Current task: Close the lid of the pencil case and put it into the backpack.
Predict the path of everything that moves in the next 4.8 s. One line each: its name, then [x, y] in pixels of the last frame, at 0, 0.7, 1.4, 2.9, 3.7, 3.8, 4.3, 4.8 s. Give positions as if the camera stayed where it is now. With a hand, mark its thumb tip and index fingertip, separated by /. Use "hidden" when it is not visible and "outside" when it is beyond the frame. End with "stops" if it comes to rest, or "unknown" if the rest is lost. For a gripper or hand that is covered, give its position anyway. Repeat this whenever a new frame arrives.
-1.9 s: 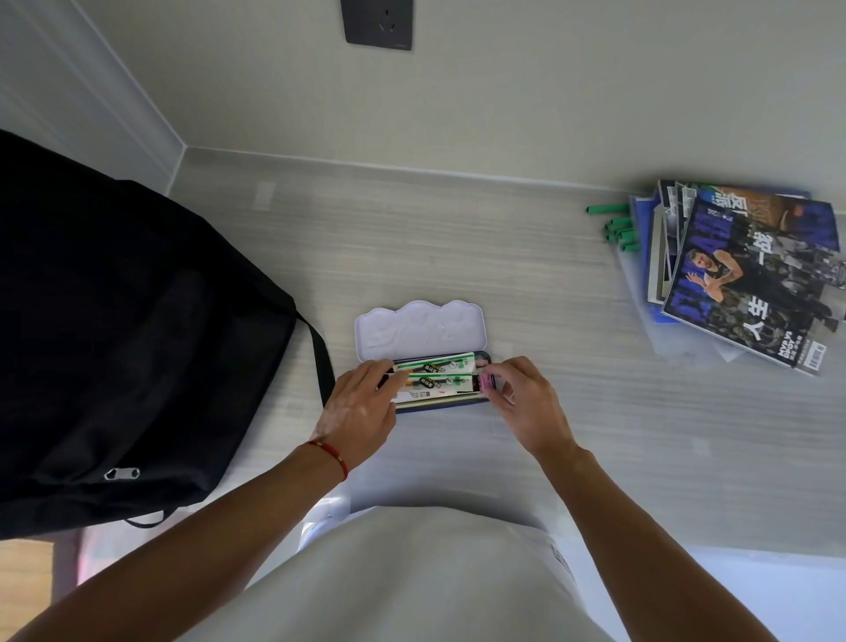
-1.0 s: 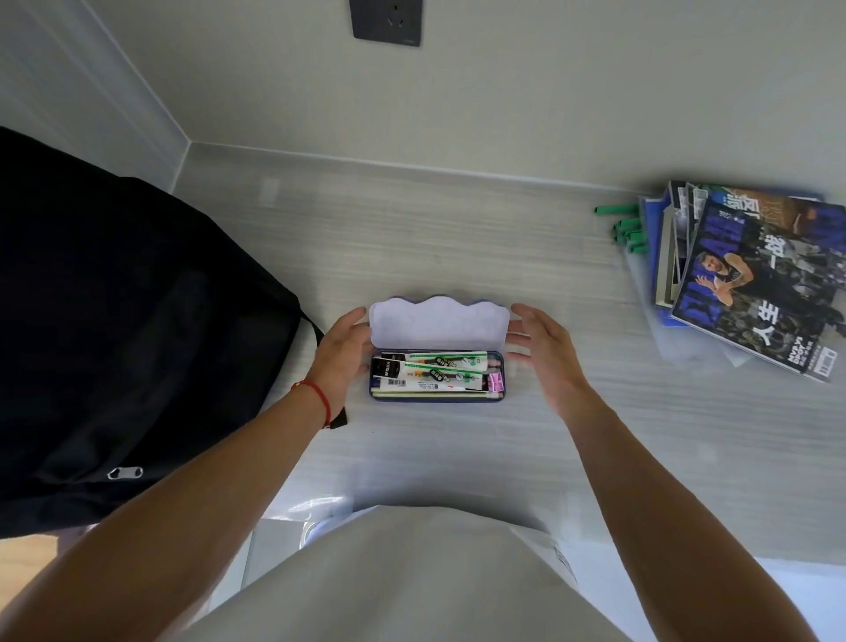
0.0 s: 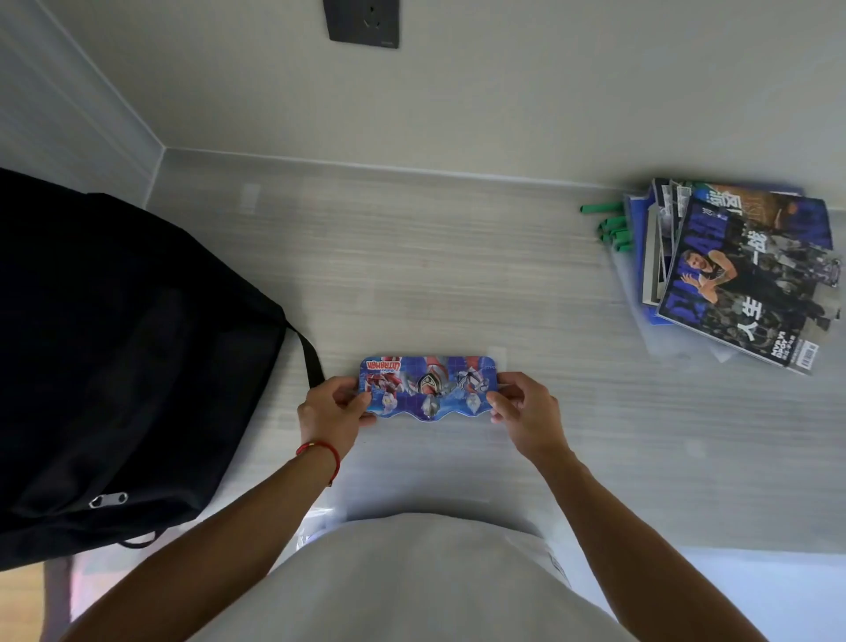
blue cartoon pencil case: [428, 387] [428, 388] [429, 387] [204, 580] stops
black Nike backpack: [122, 364] [122, 364] [122, 364] outside outside outside outside outside
left hand: [366, 394]/[360, 385] [367, 397]/[359, 389] [380, 409]/[364, 397] outside outside outside outside outside
right hand: [491, 395]/[492, 383] [488, 395]/[493, 381] [464, 409]/[492, 387] outside outside outside outside outside

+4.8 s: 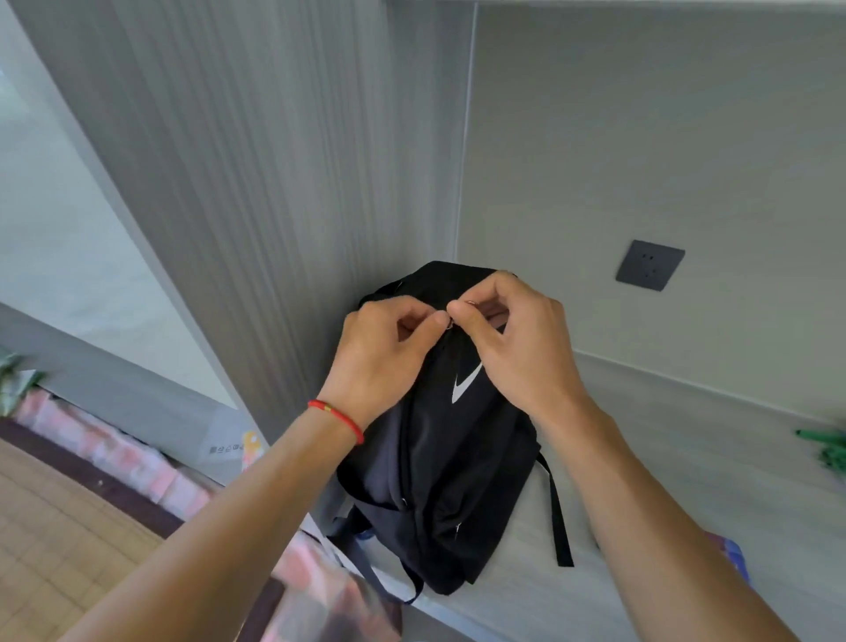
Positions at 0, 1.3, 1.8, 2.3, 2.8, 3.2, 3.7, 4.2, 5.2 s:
blue cartoon pencil case: [728, 556] [728, 556] [728, 556] [728, 556] [728, 556] [728, 556] [733, 532] [710, 490] [693, 422]
black Nike backpack: [439, 424] [435, 433] [444, 431] [444, 432] [436, 425] [420, 409] [420, 409] [420, 409] [443, 427]
left hand: [447, 313]/[448, 321] [436, 281]/[441, 287] [428, 279]/[434, 284] [457, 305]/[460, 280] [466, 334]/[489, 323] [557, 493]/[584, 480] [613, 502]/[627, 491] [567, 467]/[588, 458] [494, 490]/[439, 439]
right hand: [456, 301]/[460, 305] [518, 310]/[517, 323] [545, 334]/[527, 341] [539, 454]/[526, 425] [533, 521]/[528, 479] [612, 552]/[604, 518] [660, 604]/[663, 534] [627, 543]/[634, 489] [566, 441]/[562, 434]

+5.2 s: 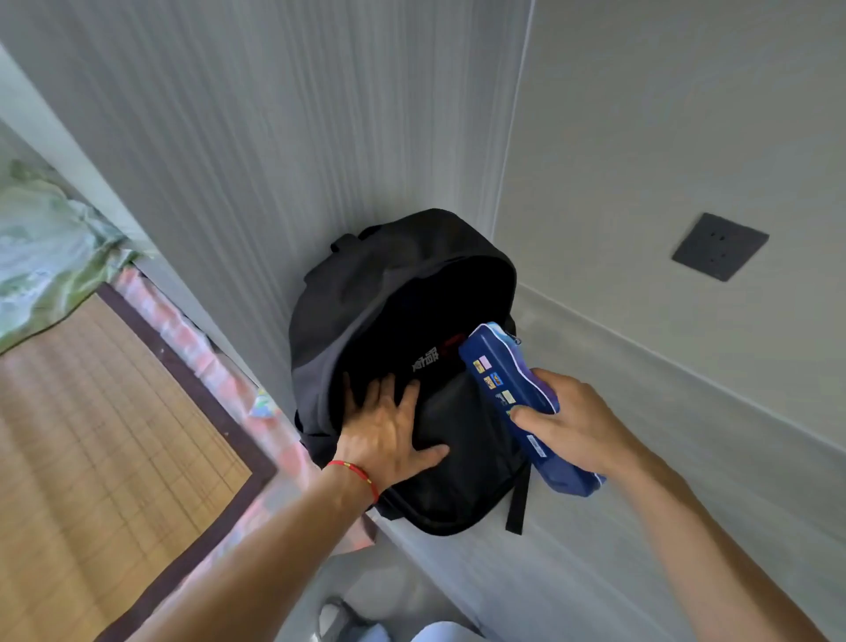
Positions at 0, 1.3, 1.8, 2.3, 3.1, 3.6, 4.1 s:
blue cartoon pencil case: [531, 409] [397, 343] [401, 349] [404, 348] hidden hidden hidden
left hand: [444, 441]/[410, 381] [427, 418]/[395, 386] [430, 396]/[392, 373] [425, 392]/[390, 365] [418, 387]/[382, 351] [416, 385]/[381, 350] [417, 379]/[376, 344]
right hand: [516, 413]/[517, 406] [410, 348]/[380, 328] [415, 351]/[382, 338] [410, 363]/[389, 344] [398, 374]/[386, 347] [404, 374]/[385, 347] [448, 367]/[421, 329]

